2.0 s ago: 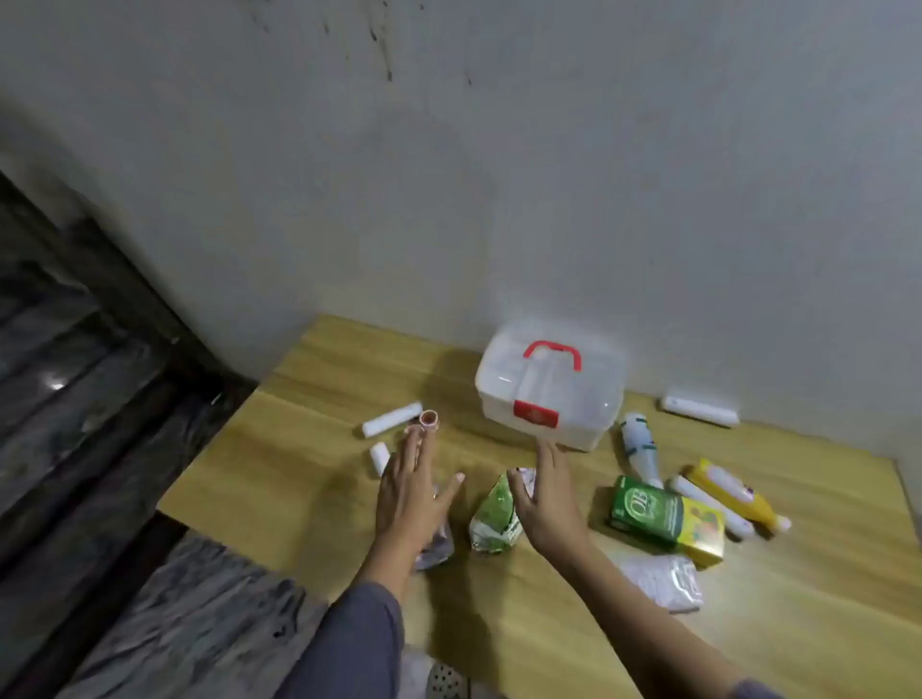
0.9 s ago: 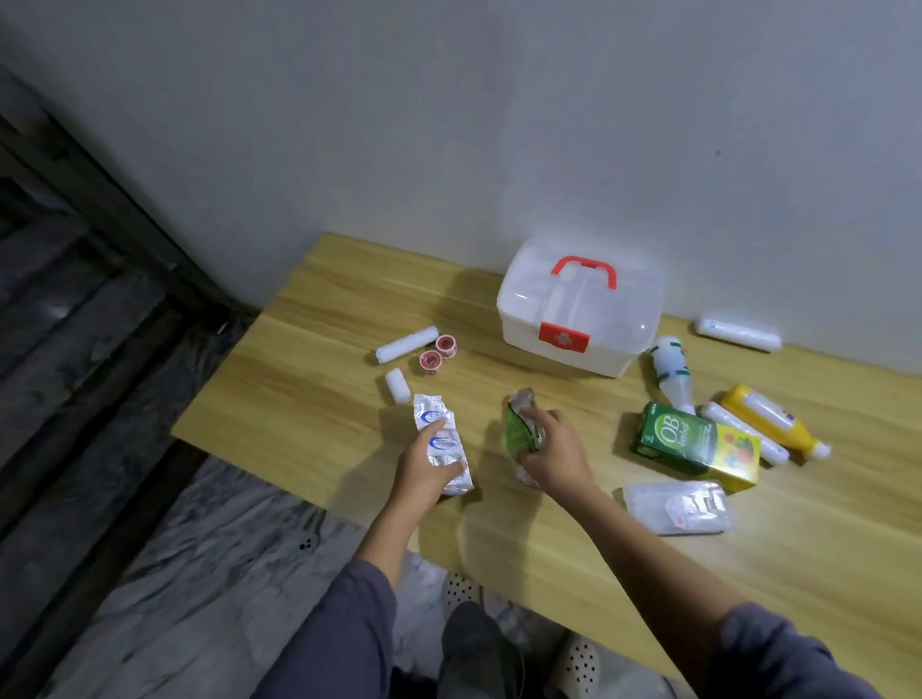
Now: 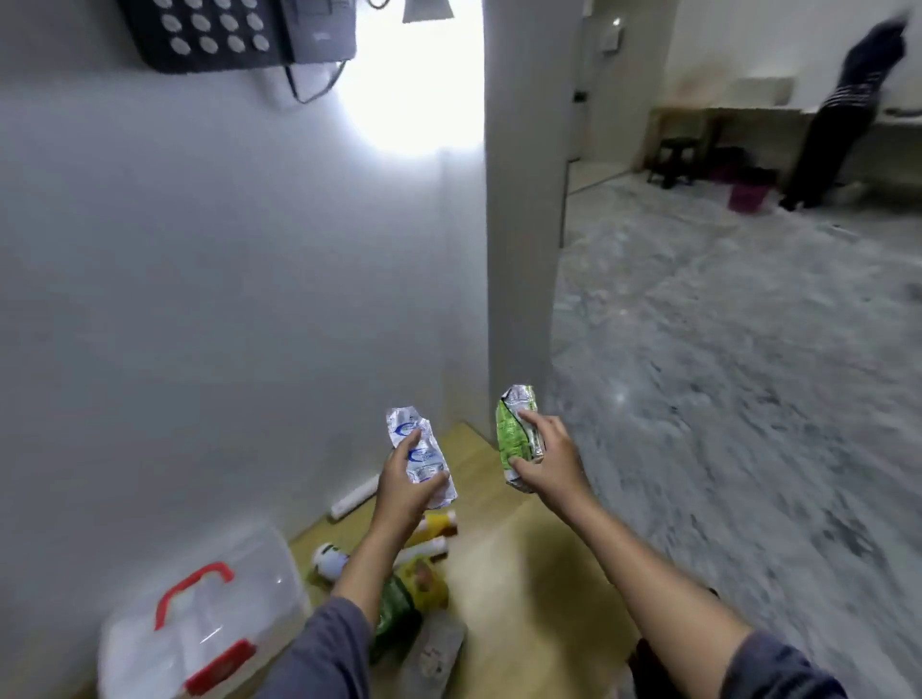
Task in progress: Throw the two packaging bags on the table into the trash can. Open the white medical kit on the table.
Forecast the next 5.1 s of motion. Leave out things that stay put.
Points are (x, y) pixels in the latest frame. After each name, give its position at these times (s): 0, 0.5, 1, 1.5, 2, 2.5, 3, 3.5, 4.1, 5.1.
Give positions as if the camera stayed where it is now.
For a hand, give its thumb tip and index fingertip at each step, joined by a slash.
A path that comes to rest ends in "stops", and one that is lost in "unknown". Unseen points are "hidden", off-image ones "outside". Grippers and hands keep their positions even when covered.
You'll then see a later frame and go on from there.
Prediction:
silver and blue packaging bag: (421, 455) (679, 520) (669, 617) (688, 680) (688, 680) hidden hidden hidden hidden hidden
green packaging bag: (517, 435) (826, 553) (800, 625) hidden hidden hidden hidden hidden hidden hidden
left hand: (448, 478)/(427, 435) (726, 545)/(721, 505) (732, 609)/(723, 578) (745, 595)/(721, 568) (698, 490)/(662, 459) (416, 500)/(394, 471) (191, 666)/(163, 605) (196, 691)/(157, 616) (195, 687)/(91, 662) (208, 696)/(146, 652)
right hand: (517, 464)/(517, 417) (809, 583)/(821, 544) (791, 651)/(793, 625) (782, 630)/(804, 618) (750, 513)/(764, 491) (470, 499)/(474, 464) (220, 652)/(205, 588) (251, 660)/(215, 602) (221, 653)/(207, 641) (209, 500)/(205, 479)

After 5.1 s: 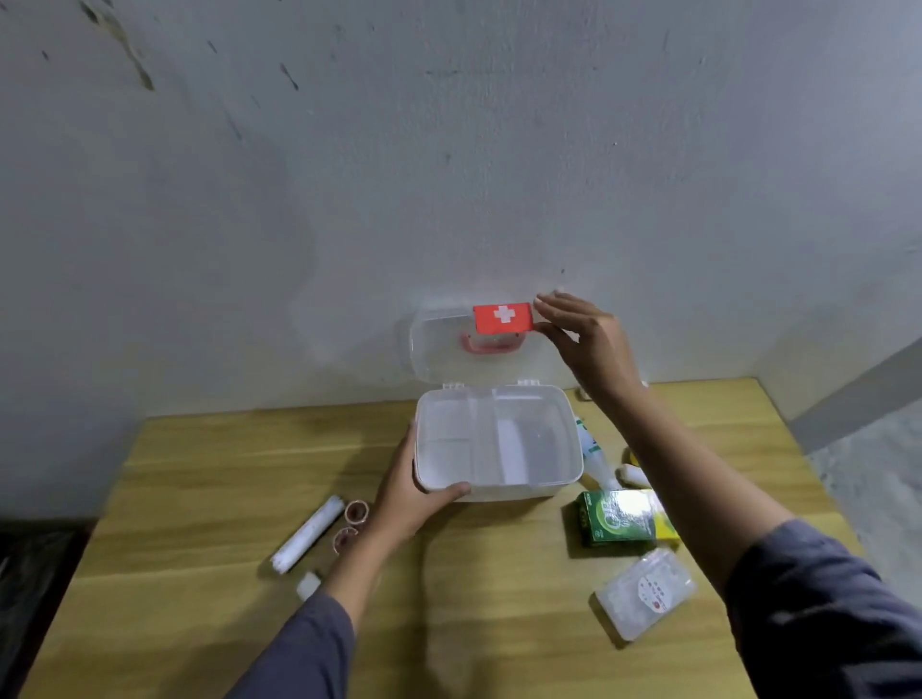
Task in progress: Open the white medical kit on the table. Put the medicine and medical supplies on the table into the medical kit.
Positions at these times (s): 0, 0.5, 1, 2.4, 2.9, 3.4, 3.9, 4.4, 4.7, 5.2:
green and yellow medicine box: (627, 519) (627, 519) (624, 518) (530, 428) (506, 430) (508, 448) (505, 432) (503, 438) (510, 456) (510, 456)
clear plastic case: (644, 594) (644, 594) (644, 594) (644, 594) (644, 594) (644, 594) (644, 594) (644, 594) (644, 594) (623, 584)
left hand: (476, 486)/(432, 416) (473, 489)/(415, 416) (469, 487)/(411, 420) (475, 489)/(414, 414) (471, 488)/(412, 418) (471, 489)/(411, 419) (471, 490)/(413, 418) (468, 488)/(408, 419) (470, 488)/(415, 418) (477, 491)/(418, 418)
right hand: (538, 326)/(539, 303) (553, 319)/(556, 300) (595, 533)/(600, 467) (528, 454)/(524, 392) (503, 453)/(494, 395) (523, 464)/(516, 428) (507, 451)/(515, 420) (507, 432)/(519, 401) (603, 500)/(611, 474) (597, 599)/(609, 541)

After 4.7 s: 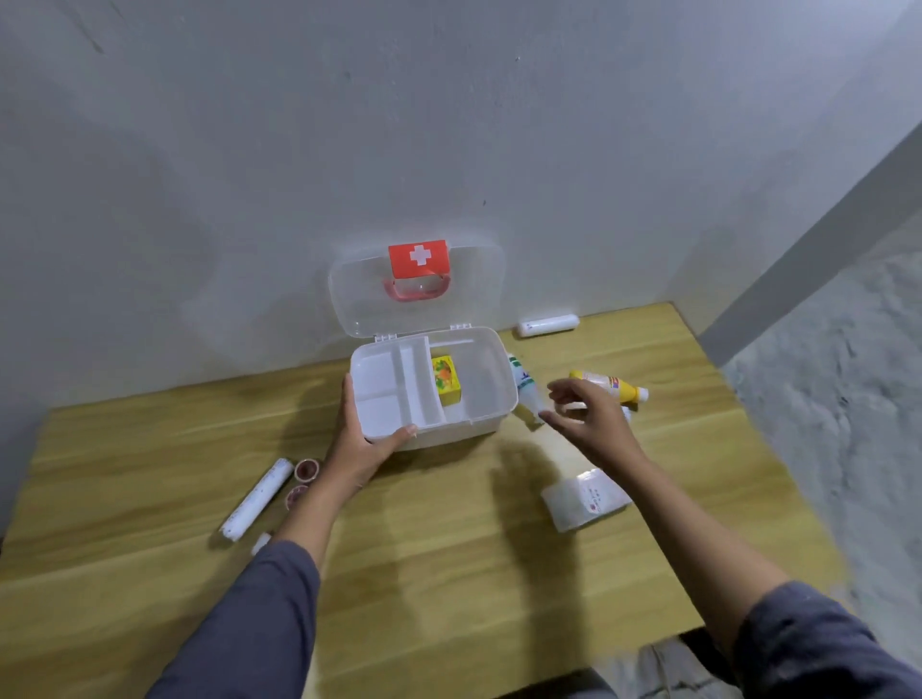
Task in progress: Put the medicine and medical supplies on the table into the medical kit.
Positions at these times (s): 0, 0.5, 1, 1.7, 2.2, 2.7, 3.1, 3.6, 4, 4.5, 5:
clear plastic case: (585, 497) (568, 496) (469, 361) (456, 375) (453, 367) (449, 368) stops
white bottle with green label: (527, 388) (527, 388) (527, 388) (527, 388) (527, 388) (527, 388) (527, 388) (522, 380) (540, 350) (466, 390) (465, 403)
right hand: (542, 420)/(548, 396) (544, 510)/(552, 459) (453, 388)/(462, 333) (477, 395)/(454, 358) (445, 383)/(465, 344) (440, 365)/(444, 367) (464, 352)/(455, 357) (508, 395)/(525, 371) (532, 362)/(546, 344) (473, 406)/(477, 389) (465, 400)/(465, 386)

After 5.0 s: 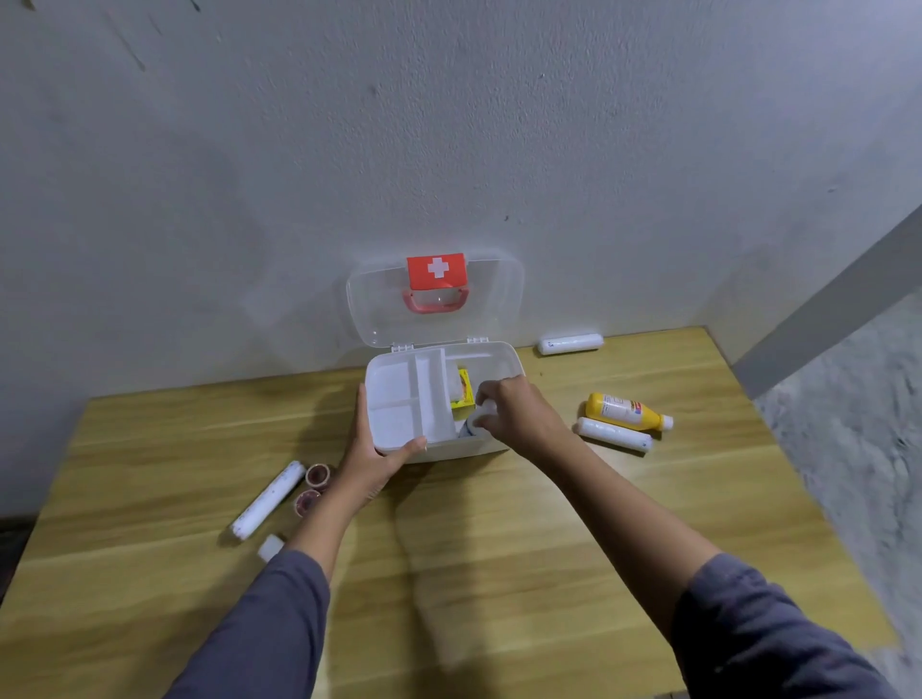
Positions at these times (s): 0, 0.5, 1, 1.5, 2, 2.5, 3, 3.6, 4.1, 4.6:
yellow bottle with white cap: (625, 412) (625, 412) (602, 399) (504, 399) (499, 418) stops
long white gauze roll: (614, 434) (614, 434) (614, 434) (614, 434) (614, 434) (604, 436) (552, 364) (546, 403) (539, 336) (531, 359)
long white gauze roll: (571, 343) (571, 343) (571, 343) (571, 343) (571, 343) (571, 343) (571, 343) (554, 394) (545, 326) (493, 384)
right hand: (477, 417)/(478, 403) (566, 385)/(570, 373) (591, 406)/(603, 388) (504, 408)/(507, 388) (500, 416)/(497, 406) (607, 458)/(618, 428) (555, 374)/(566, 347) (546, 410)/(559, 396) (511, 345)/(533, 322) (497, 372)/(508, 340)

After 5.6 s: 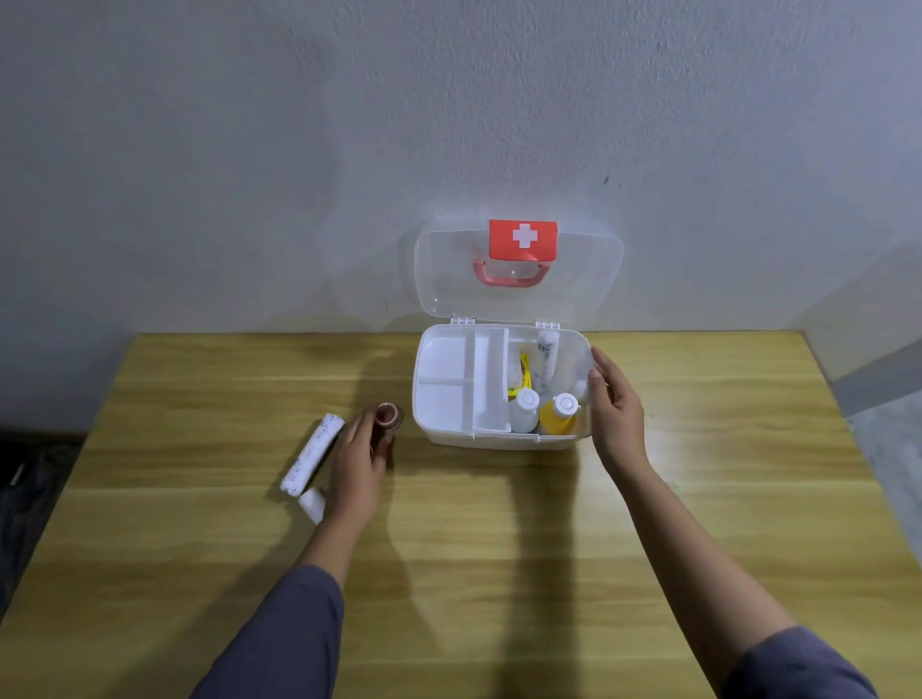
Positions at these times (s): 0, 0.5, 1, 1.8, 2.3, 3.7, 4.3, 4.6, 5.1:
red and white tape roll: (386, 415) (395, 400) (452, 336) (463, 340) stops
long white gauze roll: (311, 454) (311, 454) (311, 454) (311, 454) (311, 454) (304, 438) (447, 358) (461, 365) (490, 352)
small white gauze roll: (313, 504) (313, 504) (313, 504) (313, 504) hidden (310, 458) hidden hidden hidden
left hand: (384, 439)/(374, 415) (402, 407)/(395, 382) (459, 343)/(451, 312) (440, 366)/(445, 360) (336, 489)/(326, 460) (329, 462)/(304, 436) (468, 365)/(447, 332) (475, 381)/(458, 343) (486, 356)/(476, 316)

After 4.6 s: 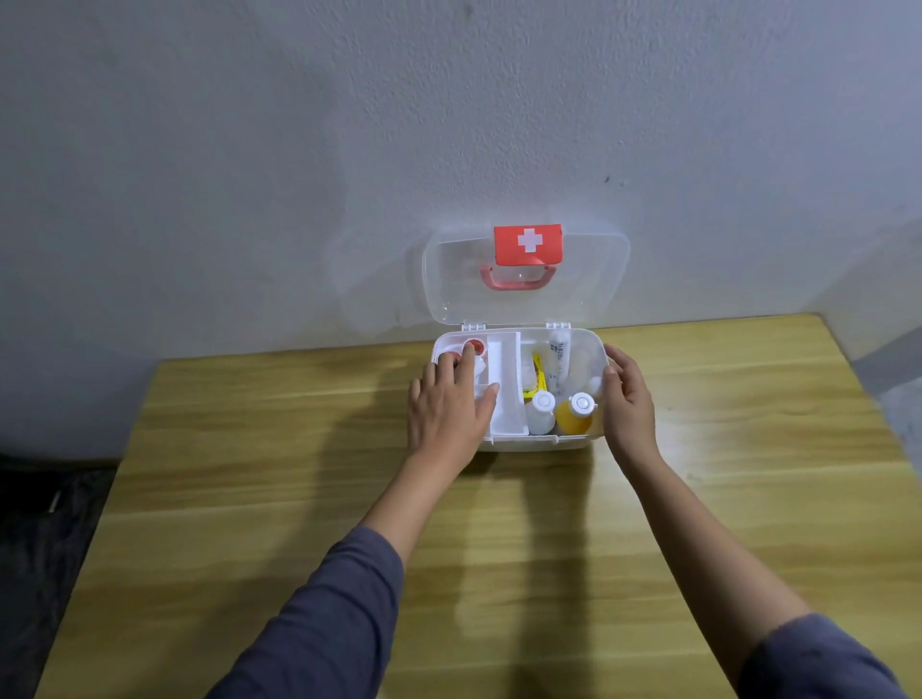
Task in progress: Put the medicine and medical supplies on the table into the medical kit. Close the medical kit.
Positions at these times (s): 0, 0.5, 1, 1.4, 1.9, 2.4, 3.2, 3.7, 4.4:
white medical kit with red handle: (521, 376) (521, 376) (521, 376) (521, 376) (522, 376) (528, 373) (529, 374) (527, 373) (528, 356)
long white gauze roll: (475, 372) (504, 357) (509, 368) (512, 376) stops
left hand: (490, 386)/(470, 349) (499, 361)/(487, 321) (510, 377)/(494, 339) (472, 413)/(424, 374) (494, 436)/(431, 380) (503, 425)/(442, 381) (493, 429)/(434, 384) (498, 426)/(443, 375) (493, 390)/(448, 333)
right hand: (610, 368)/(600, 344) (609, 368)/(599, 344) (611, 365)/(599, 341) (575, 277)/(575, 243) (523, 246)/(519, 232) (536, 409)/(530, 394) (542, 425)/(544, 389) (548, 419)/(548, 382) (580, 393)/(607, 340)

